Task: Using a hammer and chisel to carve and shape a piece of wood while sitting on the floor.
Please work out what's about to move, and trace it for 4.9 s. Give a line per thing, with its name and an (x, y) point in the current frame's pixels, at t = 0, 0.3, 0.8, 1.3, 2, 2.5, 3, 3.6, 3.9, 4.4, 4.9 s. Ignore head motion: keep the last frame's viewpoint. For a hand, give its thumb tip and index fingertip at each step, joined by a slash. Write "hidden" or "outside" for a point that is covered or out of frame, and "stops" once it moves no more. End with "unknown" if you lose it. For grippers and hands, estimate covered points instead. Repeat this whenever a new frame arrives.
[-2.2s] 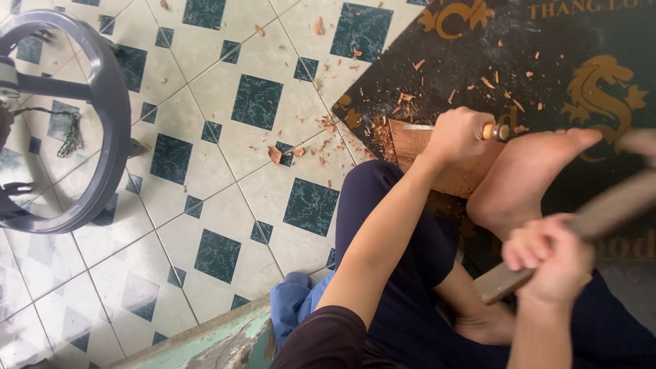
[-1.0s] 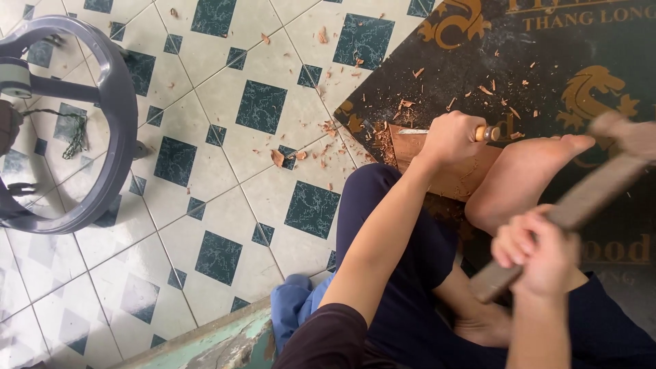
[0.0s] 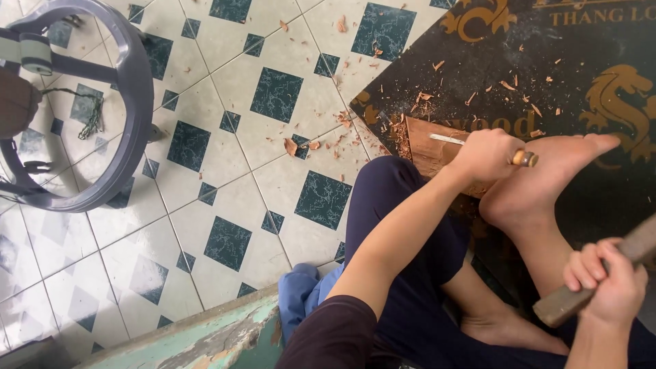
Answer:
claw hammer with wooden handle: (630, 249) (634, 286) (634, 288) (625, 274) hidden hidden hidden hidden hidden (575, 324) (576, 285)
chisel with wooden handle: (484, 149) (466, 135) (475, 167) (485, 192) (485, 183) (489, 186) (487, 191) (486, 192) (487, 188) (459, 148) (465, 147)
left hand: (518, 158)/(503, 163) (486, 150)/(486, 152) (509, 182)/(492, 184) (519, 211)/(501, 210) (521, 207)/(511, 204) (518, 203)/(515, 203) (526, 214)/(508, 212) (529, 213)/(504, 210) (528, 208)/(506, 207) (488, 162)/(481, 163) (488, 155)/(495, 160)
right hand: (601, 247)/(604, 255) (605, 282)/(603, 296) (602, 283)/(602, 297) (603, 265)/(602, 280) unknown

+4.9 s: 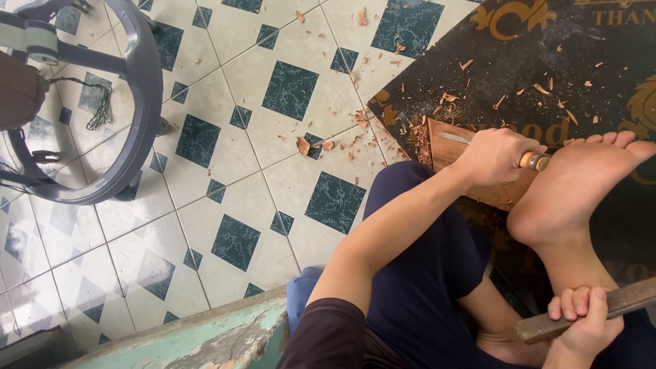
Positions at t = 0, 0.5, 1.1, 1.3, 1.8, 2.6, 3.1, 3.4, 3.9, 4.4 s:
claw hammer with wooden handle: (613, 303) (609, 275) (585, 230) (581, 235) (580, 229) (584, 236) (627, 260) (582, 232) (569, 238) (571, 232)
left hand: (520, 158)/(527, 164) (532, 160)/(527, 165) (528, 167)/(516, 167) (519, 159)/(513, 159) (522, 155)/(511, 156) (536, 164)/(520, 166) (534, 160)/(516, 164) (533, 163)/(515, 164) (525, 164)/(518, 164) (521, 164)/(510, 164)
right hand: (595, 286)/(586, 315) (572, 267)/(567, 283) (533, 243)/(538, 260) (532, 250)/(541, 263) (538, 247)/(542, 261) (552, 258)/(554, 269) (573, 265)/(574, 276) (533, 253)/(536, 265) (531, 251)/(535, 264) (537, 250)/(544, 268)

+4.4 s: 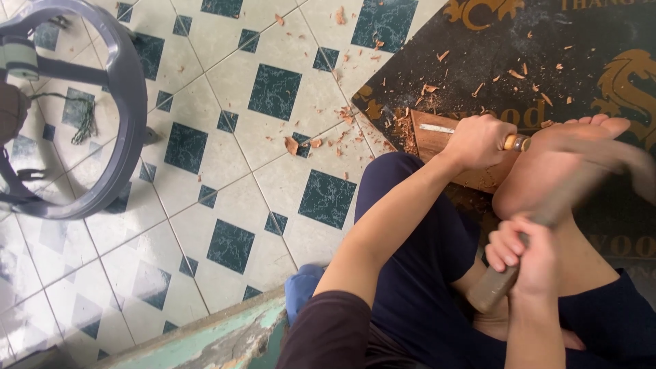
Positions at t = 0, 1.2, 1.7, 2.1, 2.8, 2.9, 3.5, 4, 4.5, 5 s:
claw hammer with wooden handle: (554, 205) (576, 200) (570, 193) (589, 222) (569, 214) (598, 225) (569, 208) (583, 223) (573, 221) (553, 216)
left hand: (505, 147)/(495, 147) (511, 133)/(504, 137) (503, 139)/(497, 140) (525, 151)/(511, 156) (515, 144)/(503, 146) (512, 141)/(504, 143) (512, 139)/(500, 140) (520, 146)/(508, 150) (517, 146)/(505, 149) (507, 147)/(499, 149)
right hand: (523, 225)/(531, 241) (539, 218)/(548, 232) (536, 214)/(544, 231) (551, 237)/(555, 249) (525, 233)/(533, 247) (530, 232)/(540, 247) (519, 224)/(526, 236) (530, 234)/(537, 251) (516, 238)/(524, 254) (507, 234)/(516, 248)

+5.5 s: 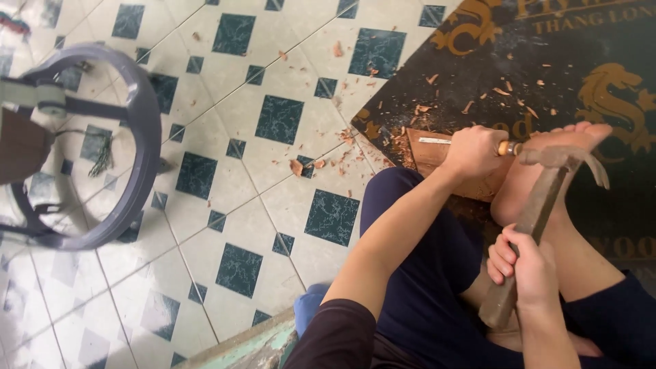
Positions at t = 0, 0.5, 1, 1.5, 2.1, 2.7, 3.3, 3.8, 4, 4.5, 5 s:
claw hammer with wooden handle: (534, 212) (534, 204) (559, 208) (547, 209) (536, 203) (559, 207) (547, 203) (522, 203) (558, 208) (530, 208) (539, 206)
chisel with wooden handle: (470, 145) (457, 135) (478, 150) (480, 149) (472, 146) stops
left hand: (507, 152)/(496, 154) (491, 141)/(485, 143) (516, 155)/(501, 161) (510, 155)/(498, 157) (511, 150)/(496, 154) (507, 151)/(494, 153) (507, 148)/(496, 151) (500, 149)/(490, 152) (503, 149)/(492, 152) stops
right hand: (507, 233)/(519, 249) (503, 226)/(507, 232) (511, 231)/(519, 242) (508, 230)/(518, 241) (498, 229)/(508, 240) (518, 230)/(526, 241) (511, 223)/(521, 239) (493, 224)/(500, 235) (510, 228)/(521, 240) (512, 223)/(514, 236) (507, 226)/(509, 235)

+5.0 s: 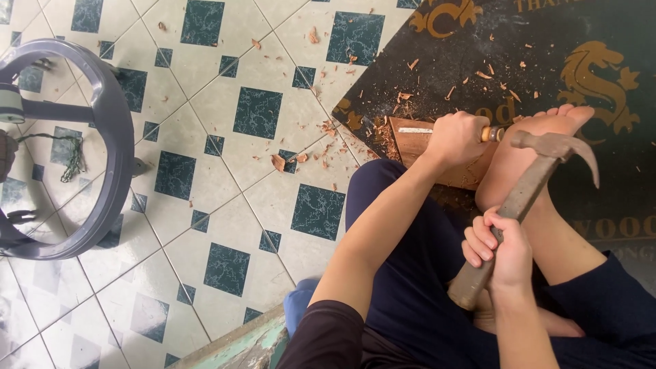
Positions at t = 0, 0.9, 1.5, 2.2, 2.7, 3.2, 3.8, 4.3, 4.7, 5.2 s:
claw hammer with wooden handle: (522, 195) (510, 198) (542, 203) (584, 195) (522, 190) (519, 183) (542, 196) (542, 197) (534, 201) (510, 198)
left hand: (483, 140)/(479, 140) (479, 138)/(471, 141) (493, 144)/(482, 148) (491, 134)/(484, 139) (485, 129)/(476, 133) (476, 126)/(473, 130) (490, 135)/(479, 140) (494, 141)/(481, 143) (494, 148)/(484, 144) (484, 148)/(477, 146)
right hand: (491, 216)/(493, 225) (480, 220)/(490, 231) (506, 231)/(514, 244) (541, 223)/(547, 232) (497, 213)/(509, 222) (498, 204)/(507, 211) (513, 221)/(524, 229) (498, 220)/(503, 230) (510, 223)/(515, 235) (485, 220)/(493, 231)

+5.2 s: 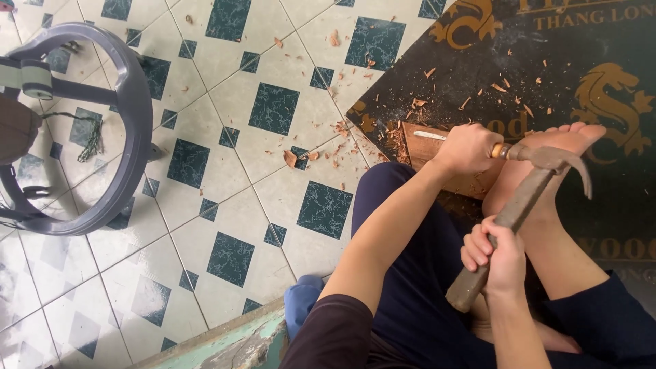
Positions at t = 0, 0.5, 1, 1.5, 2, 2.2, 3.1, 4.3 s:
claw hammer with wooden handle: (518, 205) (530, 207) (523, 201) (599, 229) (588, 223) (579, 216) (549, 201) (617, 236)
chisel with wooden handle: (463, 142) (463, 137) (457, 133) (475, 143) (478, 144) (479, 140) (471, 131) (491, 146)
left hand: (495, 157)/(487, 154) (492, 154)/(483, 156) (489, 149)/(480, 151) (509, 151)/(491, 155) (513, 152)/(496, 156) (510, 147)/(498, 151) (506, 136)/(493, 141) (522, 153)/(509, 157)
right hand: (491, 225)/(498, 236) (485, 229)/(493, 237) (487, 226)/(498, 233) (546, 244)/(552, 259) (540, 240)/(544, 249) (529, 232)/(539, 246) (517, 217)/(524, 227) (568, 253)/(571, 264)

